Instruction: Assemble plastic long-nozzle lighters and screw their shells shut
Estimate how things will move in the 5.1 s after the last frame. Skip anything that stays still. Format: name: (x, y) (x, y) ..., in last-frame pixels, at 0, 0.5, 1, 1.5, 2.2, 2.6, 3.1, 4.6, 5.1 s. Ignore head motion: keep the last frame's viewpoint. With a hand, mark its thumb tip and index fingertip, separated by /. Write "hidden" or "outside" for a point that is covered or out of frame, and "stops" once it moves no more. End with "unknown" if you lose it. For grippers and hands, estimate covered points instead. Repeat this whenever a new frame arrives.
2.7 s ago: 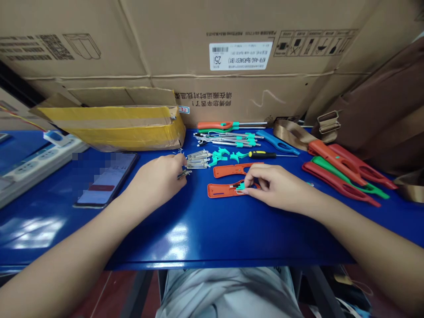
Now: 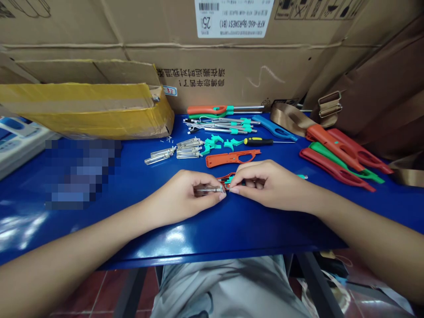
left hand: (227, 197)/(228, 198) (226, 197)/(228, 198) (227, 198)/(229, 197) (229, 198)/(231, 198) (229, 200)/(230, 201) (230, 202)/(230, 204) (230, 204)/(230, 207) (230, 195)/(228, 197) (228, 194)/(227, 195)

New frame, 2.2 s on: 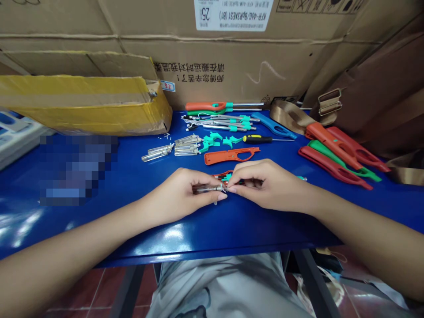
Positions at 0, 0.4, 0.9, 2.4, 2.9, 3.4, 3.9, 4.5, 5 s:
left hand: (227, 198)/(228, 199) (228, 200)/(229, 202) (228, 201)/(228, 204) (228, 193)/(226, 194) (226, 191)/(226, 193) (226, 189)/(226, 189) (227, 190)/(229, 186) stops

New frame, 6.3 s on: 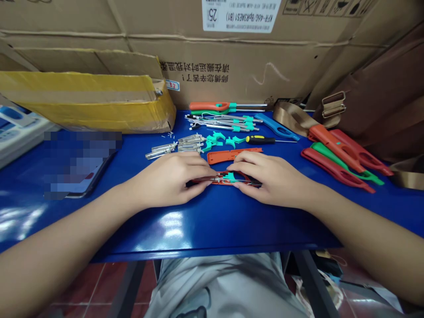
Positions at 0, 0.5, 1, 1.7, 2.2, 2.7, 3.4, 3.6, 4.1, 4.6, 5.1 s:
left hand: (209, 182)/(220, 180) (211, 181)/(215, 179) (212, 181)/(216, 180) (210, 181)/(212, 184) (210, 183)/(216, 181) (212, 188)/(217, 187) (216, 189)/(224, 182) (217, 191)/(229, 185) (217, 189)/(227, 177) (220, 190)/(224, 185) (217, 186)/(225, 181)
right hand: (237, 184)/(229, 173) (236, 187)/(229, 175) (236, 186)/(229, 175) (235, 201)/(218, 182) (235, 196)/(218, 183) (236, 193)/(223, 187) (238, 184)/(233, 182) (238, 178)/(234, 177) (236, 184)/(232, 184) (236, 184)/(230, 182) (245, 165)/(242, 167)

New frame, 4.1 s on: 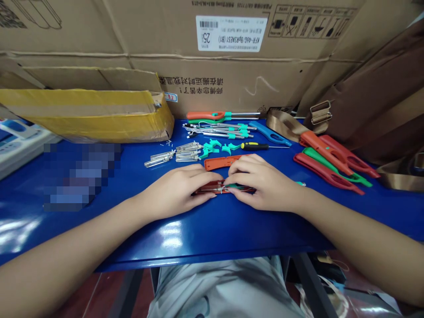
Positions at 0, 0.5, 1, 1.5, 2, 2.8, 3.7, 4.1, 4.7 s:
left hand: (214, 195)/(223, 183) (217, 195)/(221, 191) (214, 192)/(221, 187) (215, 192)/(220, 186) (215, 191)/(220, 186) (209, 190)/(216, 182) (211, 194)/(228, 192) stops
right hand: (232, 189)/(228, 189) (232, 189)/(226, 188) (240, 171)/(237, 173) (242, 188)/(240, 187) (241, 188)/(240, 189) (245, 185)/(243, 186) (240, 188)/(237, 191) stops

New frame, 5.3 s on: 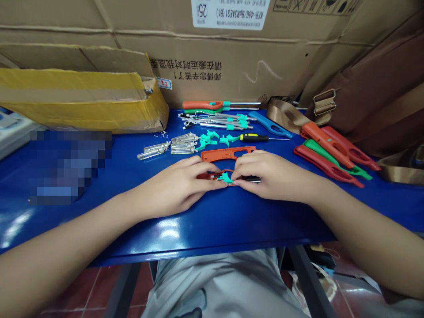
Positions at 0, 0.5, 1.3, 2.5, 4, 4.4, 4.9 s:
orange lighter shell cover half: (223, 154) (223, 154) (223, 154) (223, 154) (222, 153) (220, 166) (218, 173)
left hand: (208, 187)/(229, 186) (207, 186)/(229, 186) (207, 186)/(228, 185) (210, 187)/(226, 185) (204, 165)/(220, 148) (212, 180)/(215, 162) (206, 184)/(213, 174)
right hand: (238, 182)/(234, 187) (237, 181)/(235, 187) (236, 181)/(234, 186) (239, 181)/(234, 186) (240, 148)/(242, 154) (231, 165)/(230, 157) (228, 181)/(226, 169)

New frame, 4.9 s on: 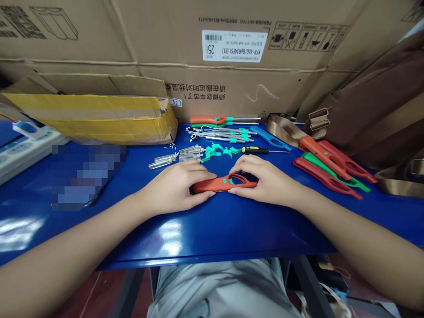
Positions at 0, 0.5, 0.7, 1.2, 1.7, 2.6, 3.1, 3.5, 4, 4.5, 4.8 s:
orange lighter body with teal trigger and metal nozzle: (223, 189) (223, 189) (222, 189) (223, 190) (223, 189) (222, 187) (223, 185) (224, 186) (224, 183) (224, 181) (220, 180)
left hand: (211, 193)/(217, 183) (211, 192)/(216, 183) (211, 193)/(216, 184) (211, 193)/(216, 184) (212, 196)/(217, 184) (209, 191)/(216, 179) (215, 188)/(215, 181) (216, 187)/(213, 184) (214, 185)/(214, 181) (215, 186)/(220, 178) (217, 176)/(218, 173)
right hand: (232, 190)/(230, 179) (230, 191)/(229, 180) (231, 191)/(229, 180) (231, 191)/(229, 180) (231, 194)/(232, 181) (235, 191)/(228, 180) (234, 186)/(234, 185) (229, 192)/(229, 186) (235, 189)/(239, 188) (238, 182)/(241, 182) (234, 193)/(225, 172)

